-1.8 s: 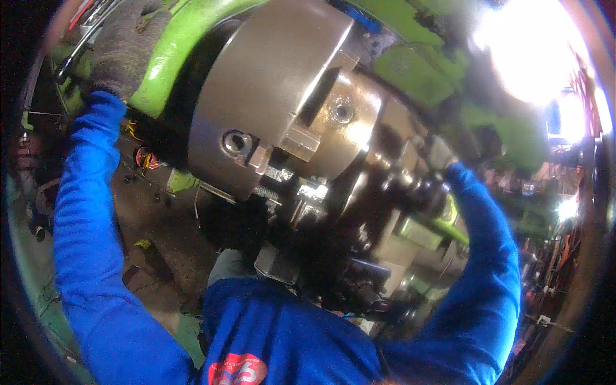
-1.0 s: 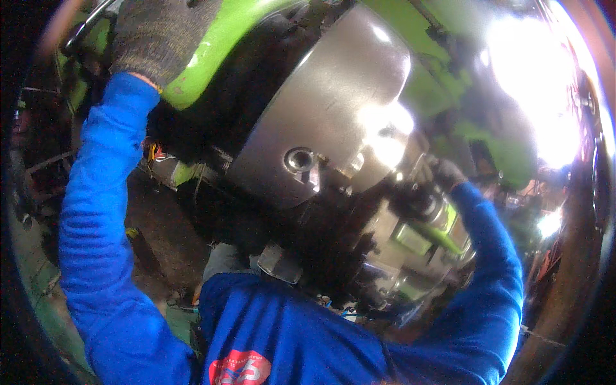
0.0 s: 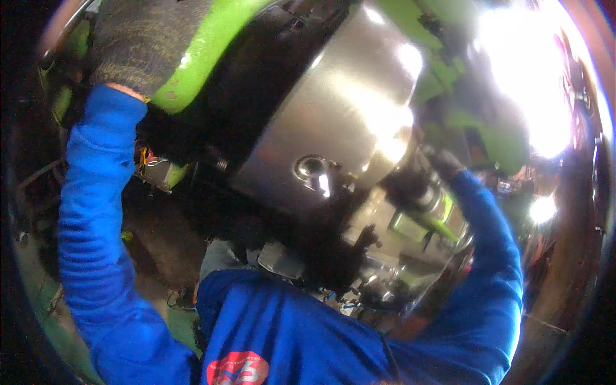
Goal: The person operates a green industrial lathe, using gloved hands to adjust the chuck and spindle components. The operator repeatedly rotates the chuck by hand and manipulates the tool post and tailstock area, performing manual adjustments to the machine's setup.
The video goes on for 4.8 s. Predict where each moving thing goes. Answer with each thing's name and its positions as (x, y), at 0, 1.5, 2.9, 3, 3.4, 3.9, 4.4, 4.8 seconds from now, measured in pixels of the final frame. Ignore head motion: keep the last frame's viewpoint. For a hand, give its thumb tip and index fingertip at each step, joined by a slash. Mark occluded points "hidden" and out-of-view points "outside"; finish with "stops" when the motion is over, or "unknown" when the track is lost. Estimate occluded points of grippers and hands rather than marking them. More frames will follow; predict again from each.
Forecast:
small shiny L-shaped metal tool: hidden hidden (471, 183) (480, 206) (336, 252) (346, 245) (365, 211) (356, 196)
left hand: outside outside outside outside (300, 251)/(308, 240) (347, 254)/(348, 248) (361, 221)/(364, 208) (357, 193)/(358, 187)
right hand: (425, 152)/(427, 159) (395, 143)/(391, 138) (469, 203)/(470, 198) (478, 227)/(480, 221) (331, 275)/(343, 258) (323, 271)/(335, 254) (463, 294)/(470, 286) (450, 200)/(461, 196)

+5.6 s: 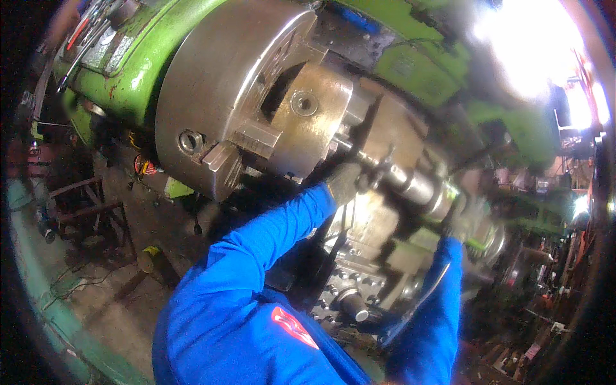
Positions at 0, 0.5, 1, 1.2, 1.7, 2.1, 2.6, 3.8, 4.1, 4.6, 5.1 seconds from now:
left hand: (367, 173)/(372, 177) (371, 159)/(376, 161) (377, 161)/(384, 164) (373, 159)/(381, 164) (375, 174)/(373, 177) (370, 169)/(372, 174) (365, 162)/(369, 169) (378, 158)/(379, 162) (379, 162)/(382, 166) (382, 163)/(385, 169) (375, 166)/(378, 171)

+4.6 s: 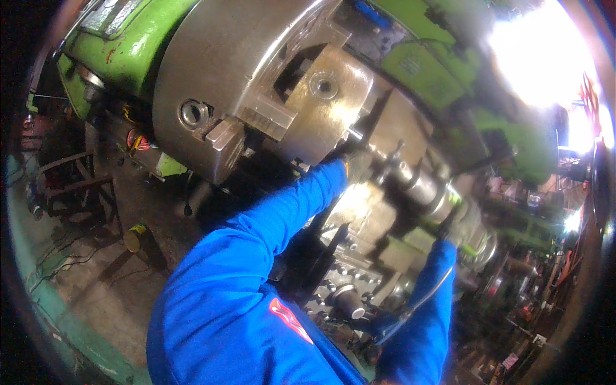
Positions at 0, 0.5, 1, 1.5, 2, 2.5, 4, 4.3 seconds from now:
left hand: (384, 156)/(386, 163) (376, 158)/(378, 164) (356, 179)/(362, 171) (350, 176)/(354, 169) (346, 181)/(350, 173) (362, 177)/(364, 169) (382, 158)/(393, 159) (363, 184)/(364, 175)

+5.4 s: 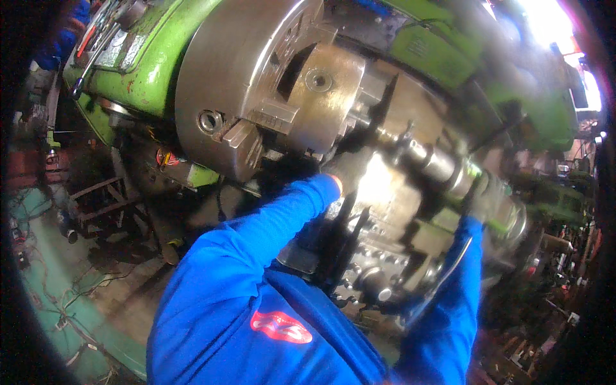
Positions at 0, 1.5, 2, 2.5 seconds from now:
small shiny L-shaped metal tool: hidden (315, 213) (277, 246) hidden
left hand: (367, 163)/(367, 156) (294, 232)/(294, 223) (256, 255)/(259, 243) (172, 187)/(177, 157)
right hand: (485, 174)/(489, 171) (440, 343)/(435, 332) (276, 261)/(296, 256) (281, 213)/(281, 208)

